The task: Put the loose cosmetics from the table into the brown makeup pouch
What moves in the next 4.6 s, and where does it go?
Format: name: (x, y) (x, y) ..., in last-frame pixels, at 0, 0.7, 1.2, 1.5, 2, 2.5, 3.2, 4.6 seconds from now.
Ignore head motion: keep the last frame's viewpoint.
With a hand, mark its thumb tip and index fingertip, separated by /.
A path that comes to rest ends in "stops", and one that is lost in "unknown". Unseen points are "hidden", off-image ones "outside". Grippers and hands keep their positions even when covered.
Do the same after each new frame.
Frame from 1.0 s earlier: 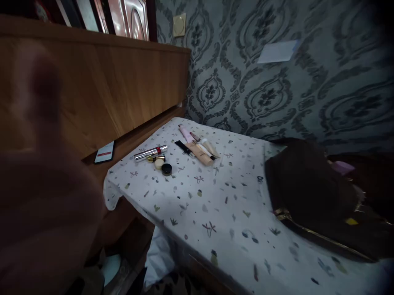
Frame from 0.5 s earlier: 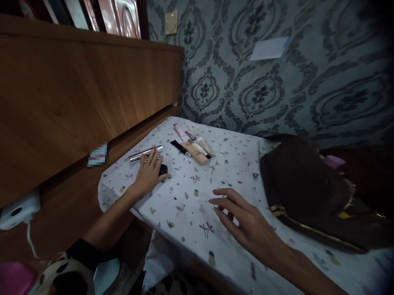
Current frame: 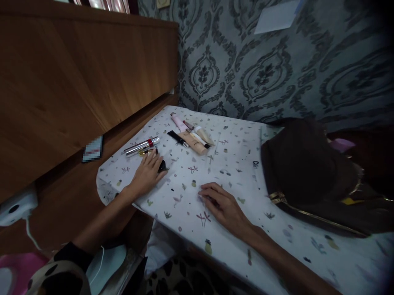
small round black jar: (162, 166) (185, 176) (205, 184) (199, 187) (198, 184) (212, 175) (354, 155) (356, 217)
left hand: (166, 172)/(163, 158) (189, 192)/(197, 171) (231, 172)/(230, 170) (231, 162)/(230, 165) (242, 159)/(236, 165) (254, 157)/(251, 166) outside (371, 231)/(392, 240)
right hand: (205, 197)/(198, 197) (211, 195)/(204, 194) (213, 194)/(215, 177) (208, 198)/(216, 177) (211, 197)/(215, 180) (228, 187)/(231, 175) outside outside

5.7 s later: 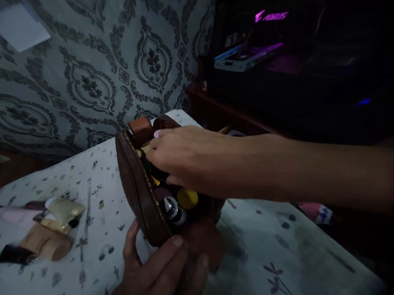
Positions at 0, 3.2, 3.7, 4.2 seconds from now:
small bottle with shiny silver cap: (171, 208) (179, 219) stops
left hand: (191, 258)/(197, 260) (200, 258)/(198, 250) (195, 256)/(203, 261) (193, 261)/(205, 262)

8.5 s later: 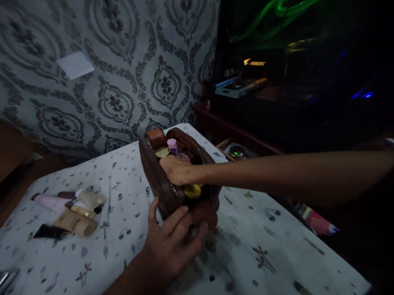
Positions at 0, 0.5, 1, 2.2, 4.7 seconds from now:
round cream-gold jar: hidden outside outside hidden (153, 202)
left hand: (191, 229)/(205, 225) (156, 250)/(169, 231) (42, 272)/(40, 253) outside (144, 225)/(147, 215)

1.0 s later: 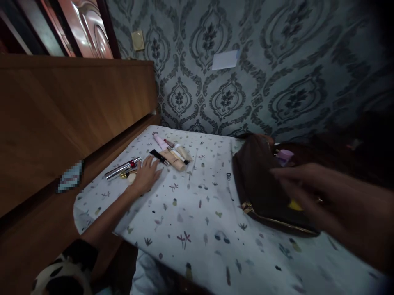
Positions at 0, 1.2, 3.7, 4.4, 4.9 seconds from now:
round cream-gold jar: (132, 177) hidden (248, 185) (292, 208) hidden
left hand: (160, 170)/(160, 161) (142, 188)/(145, 174) (274, 189)/(265, 187) (282, 219)/(303, 222) (283, 219)/(303, 222)

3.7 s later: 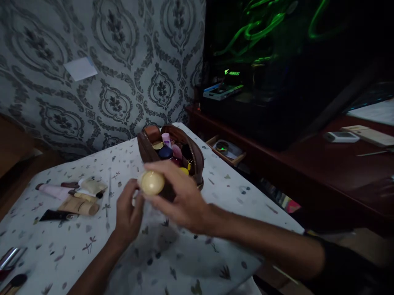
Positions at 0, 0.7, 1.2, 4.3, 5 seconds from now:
round cream-gold jar: (151, 183) (186, 173) hidden (176, 186) hidden
left hand: (146, 188)/(147, 185) (170, 202)/(182, 191) (171, 201)/(183, 191) (161, 188)/(169, 173) (140, 199)/(139, 181)
right hand: (146, 193)/(138, 169) (179, 168)/(179, 169) unknown

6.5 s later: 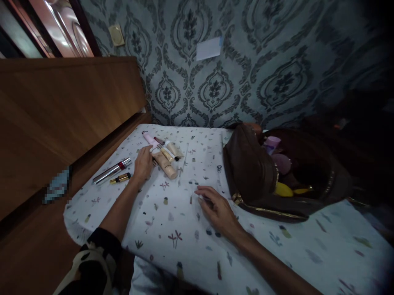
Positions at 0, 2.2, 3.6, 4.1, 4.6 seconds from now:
black tube with silver cap: hidden (178, 196) (210, 178) (213, 170) (213, 182)
left hand: (149, 155)/(154, 147) (191, 202)/(186, 192) (220, 171)/(215, 172) (212, 172)/(208, 179) (217, 189)/(207, 184)
right hand: (201, 198)/(193, 194) (192, 218)/(188, 191) (212, 188)/(208, 187) unknown

